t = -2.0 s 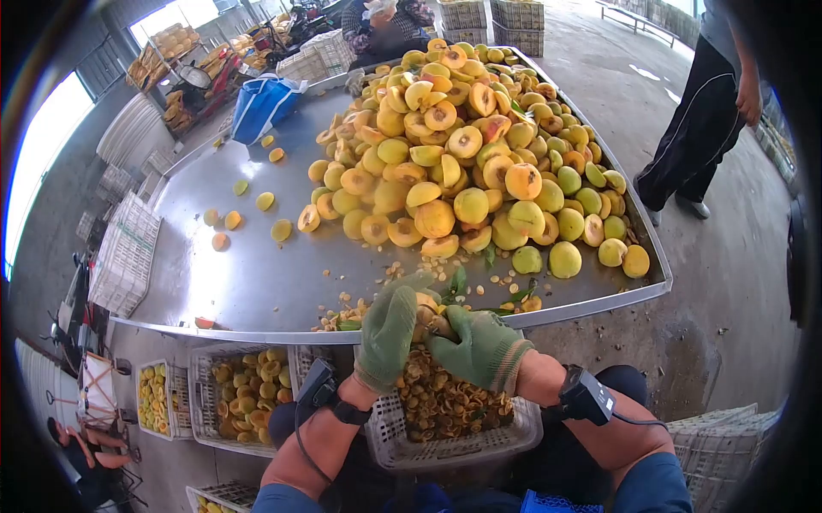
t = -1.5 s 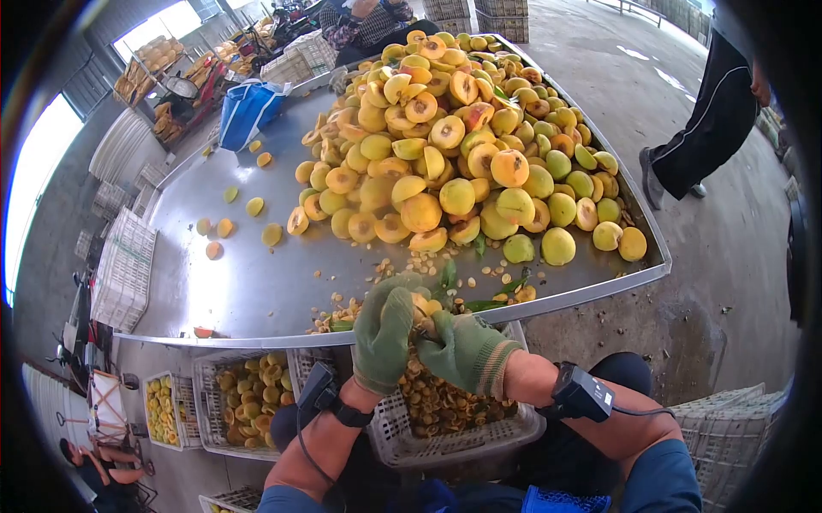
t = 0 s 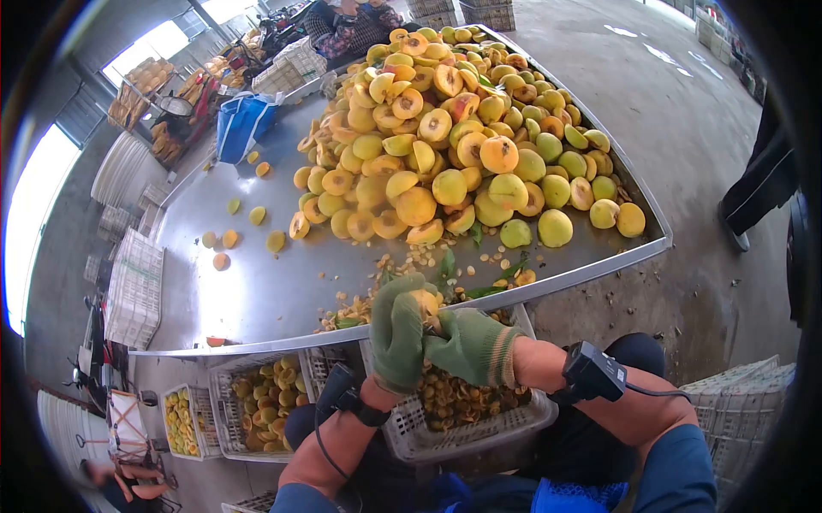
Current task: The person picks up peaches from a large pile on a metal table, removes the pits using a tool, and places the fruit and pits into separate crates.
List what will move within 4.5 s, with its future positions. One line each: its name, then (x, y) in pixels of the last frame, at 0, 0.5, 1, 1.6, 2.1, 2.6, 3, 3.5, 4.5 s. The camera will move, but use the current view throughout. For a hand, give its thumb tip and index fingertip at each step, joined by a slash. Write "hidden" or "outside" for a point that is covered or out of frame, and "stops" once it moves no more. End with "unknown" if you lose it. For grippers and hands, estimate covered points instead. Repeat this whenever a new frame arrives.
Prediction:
metal pitting tool: (433, 324) hidden hidden hidden (444, 373) (453, 427) (452, 471) (493, 341) hidden
yellow peach half: (425, 304) (427, 303) (408, 306) (436, 318) (439, 348) (390, 383) hidden hidden hidden
yellow peach half: (425, 232) (425, 232) (425, 232) (425, 232) (425, 232) (425, 232) (425, 232) (425, 246) (425, 290)
left hand: (403, 300)/(416, 282) (413, 300)/(419, 282) (385, 290)/(393, 270) (407, 313)/(429, 290) (421, 339)/(445, 308) (334, 358)/(401, 338) (285, 386)/(277, 384) (430, 226)/(403, 228) (398, 276)/(420, 248)
right hand: (424, 346)/(430, 345) (434, 356)/(430, 346) (405, 347)/(400, 349) (451, 384)/(459, 386) (434, 407)/(453, 419) (452, 437)/(467, 475) (459, 494)/(459, 465) (487, 362)/(502, 356) (448, 266)/(451, 297)

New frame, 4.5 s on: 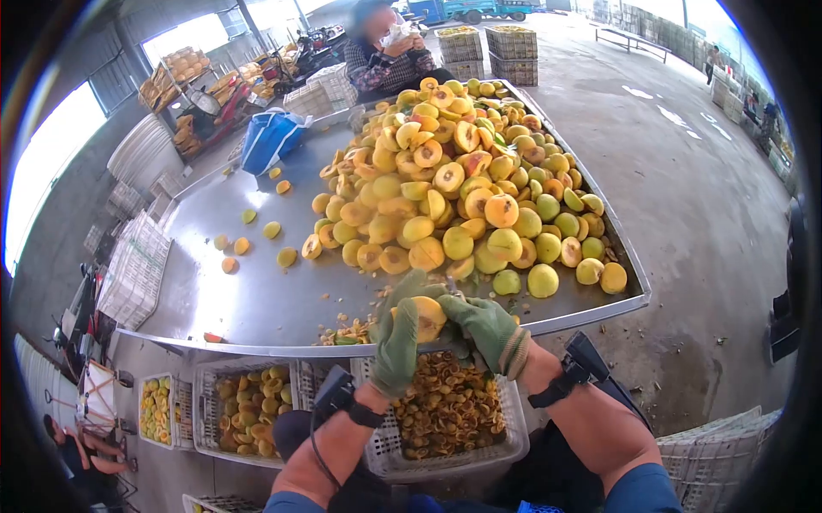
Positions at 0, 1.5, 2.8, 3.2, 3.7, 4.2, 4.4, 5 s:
metal pitting tool: hidden (417, 348) hidden hidden hidden (426, 347) (426, 358) (424, 391)
yellow peach half: (423, 318) (418, 333) (425, 339) (427, 339) (420, 328) (425, 327) (428, 331) (406, 369)
left hand: (403, 302)/(423, 282) (405, 320)/(422, 323) (430, 341)/(441, 326) (429, 333)/(436, 322) (413, 318)/(427, 308) (411, 321)/(422, 305) (413, 326)/(426, 310) (395, 371)/(410, 336)
right hand: (445, 300)/(444, 326) (414, 366)/(426, 355) (432, 376)/(436, 369) (424, 380)/(428, 374) (427, 360)/(431, 369) (413, 360)/(416, 371) (419, 364)/(428, 389) (409, 396)/(423, 428)

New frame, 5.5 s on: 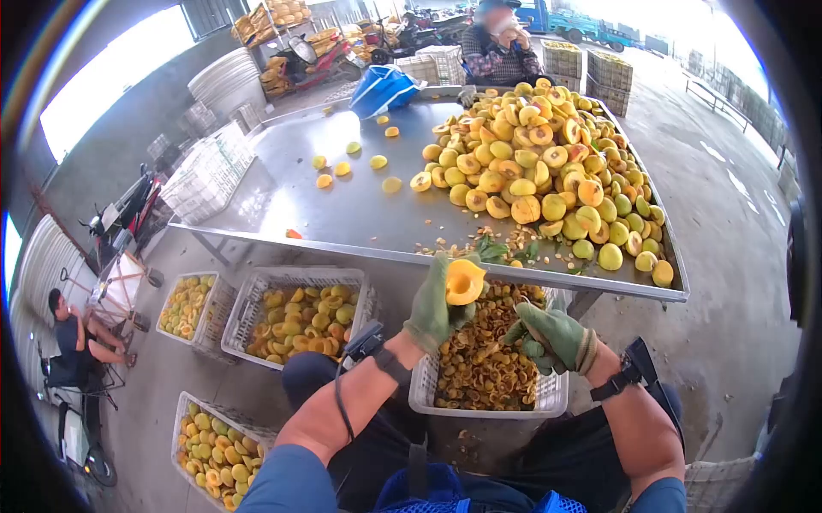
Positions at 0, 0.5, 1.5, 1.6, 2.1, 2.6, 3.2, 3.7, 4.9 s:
metal pitting tool: (527, 308) (513, 356) (544, 244) (539, 246) (519, 259) (516, 269) (517, 269) hidden (549, 260)
yellow peach half: (498, 208) (498, 208) (521, 242) (518, 245) (518, 245) (515, 243) (519, 250) (529, 253) (530, 257)
left hand: (444, 255)/(477, 268) (372, 233)/(368, 238) (524, 231)/(528, 227) (521, 231)/(525, 228) (515, 229)/(522, 228) (518, 232)/(522, 226) (517, 228)/(526, 232) (533, 232)/(537, 238) (537, 242)/(543, 235)
right hand: (522, 305)/(511, 343) (510, 368)/(526, 365) (535, 252)/(530, 264) (531, 253)/(526, 266) (515, 267)/(516, 265) (505, 280)/(502, 282) (512, 274)/(517, 278) (521, 278)/(527, 281) (543, 274)/(546, 288)

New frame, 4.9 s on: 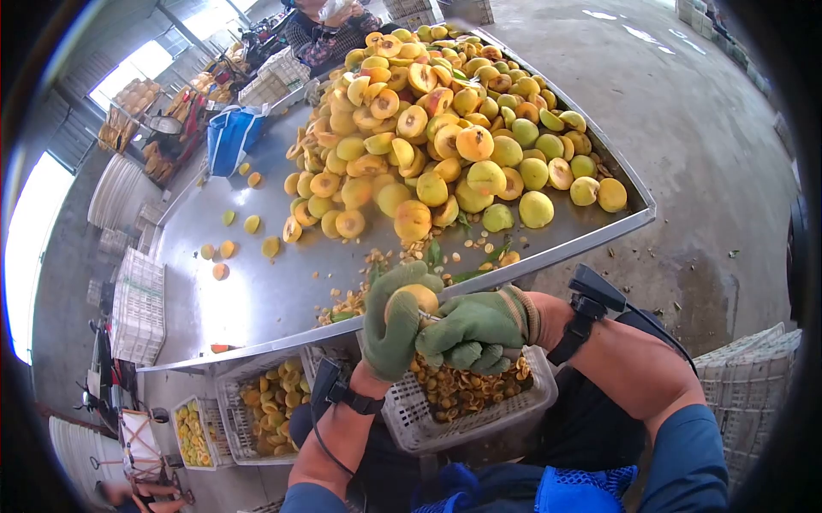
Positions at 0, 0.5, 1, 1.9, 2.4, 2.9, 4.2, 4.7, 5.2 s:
metal pitting tool: (429, 319) (424, 380) (440, 414) (442, 380) (427, 323) (411, 262) (413, 314) hidden hidden
yellow peach half: (412, 305) (413, 352) (346, 408) hidden hidden hidden hidden hidden hidden
yellow peach half: (293, 228) (293, 228) (293, 228) (295, 223) (314, 235) (349, 256) (396, 286) (381, 295) (383, 308)
left hand: (404, 297)/(416, 270) (406, 348)/(409, 307) (334, 405)/(349, 386) (296, 221)/(292, 230) (302, 227)/(292, 232) (360, 278)/(341, 239) (380, 289)/(378, 260) (386, 301)/(372, 263) (388, 310)/(391, 281)
right hand: (426, 348)/(440, 359) (421, 400)/(435, 419) (434, 428)/(463, 450) (437, 398)/(453, 384) (390, 333)/(416, 330) (394, 280)/(410, 289) (410, 331)/(423, 322) (401, 339)/(396, 346) (402, 354)/(406, 363)

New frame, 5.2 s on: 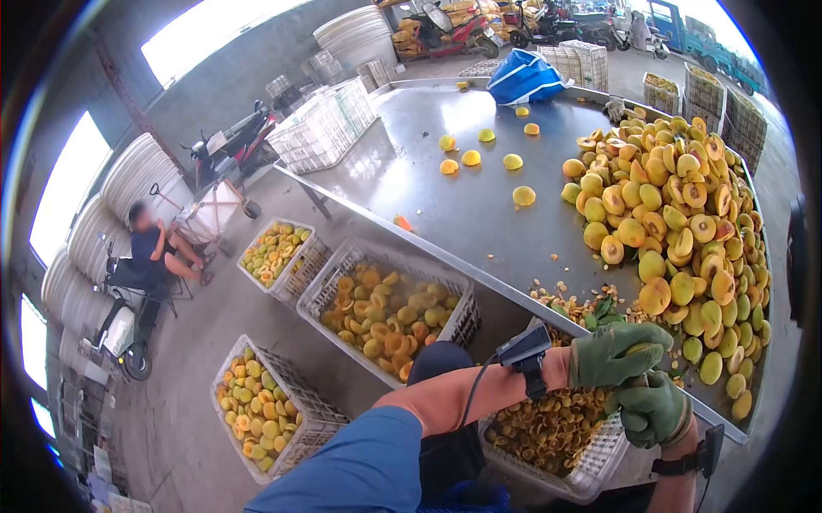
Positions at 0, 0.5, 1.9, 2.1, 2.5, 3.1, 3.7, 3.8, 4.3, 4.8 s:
metal pitting tool: hidden hidden (636, 437) (639, 455) (610, 478) (656, 382) (645, 353) (638, 356) (628, 367) (637, 376)
yellow peach half: (638, 350) (643, 359) (570, 372) (526, 330) hidden hidden hidden hidden hidden hidden
yellow peach half: (611, 250) (611, 250) (611, 250) (611, 250) (611, 250) (617, 265) (626, 336) (623, 339) (631, 349) (634, 355)
left hand: (652, 359)/(665, 341) (649, 351)/(664, 341) (580, 352)/(586, 337) (523, 292)/(548, 303) (503, 259)/(489, 246) (632, 268)/(622, 256) (635, 297)/(643, 320) (634, 301)/(641, 324) (641, 333)/(648, 336) (644, 337)/(652, 338)
right hand: (629, 394)/(618, 401) (625, 398)/(613, 409) (619, 449)/(604, 463) (615, 468)/(607, 482) (597, 493)/(603, 487) (644, 390)/(644, 403) (638, 364)/(640, 362) (633, 370)/(638, 363) (623, 380)/(625, 369) (625, 394)/(615, 402)

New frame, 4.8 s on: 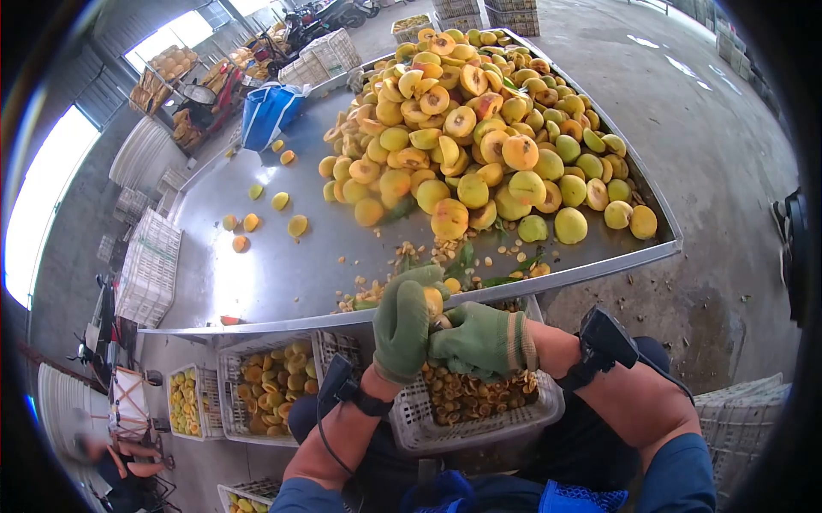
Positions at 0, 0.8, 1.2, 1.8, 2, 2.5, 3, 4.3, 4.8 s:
metal pitting tool: (439, 323) (446, 323) (441, 330) (413, 310) (405, 304) (387, 292) (404, 268) (417, 266) hidden
yellow peach half: (430, 303) (411, 311) (410, 317) (343, 361) (309, 407) hidden hidden hidden hidden
yellow-green peach half: (230, 222) (230, 222) (230, 222) (230, 222) (230, 222) (230, 222) (216, 230) (387, 249) (414, 270)
left hand: (409, 288)/(431, 276) (427, 302)/(445, 274) (419, 309)/(441, 280) (319, 327)/(373, 318) (310, 371)/(330, 364) (222, 280)/(223, 279) (226, 221)/(209, 223) (397, 266)/(362, 213) (431, 290)/(414, 238)
right hand: (434, 350)/(437, 360) (440, 360)/(446, 371) (441, 358)/(445, 373) (424, 373)/(462, 400) (433, 385)/(468, 393) (381, 293)/(378, 286) (394, 277)/(392, 257) (396, 220)/(380, 263) (411, 253)/(421, 281)

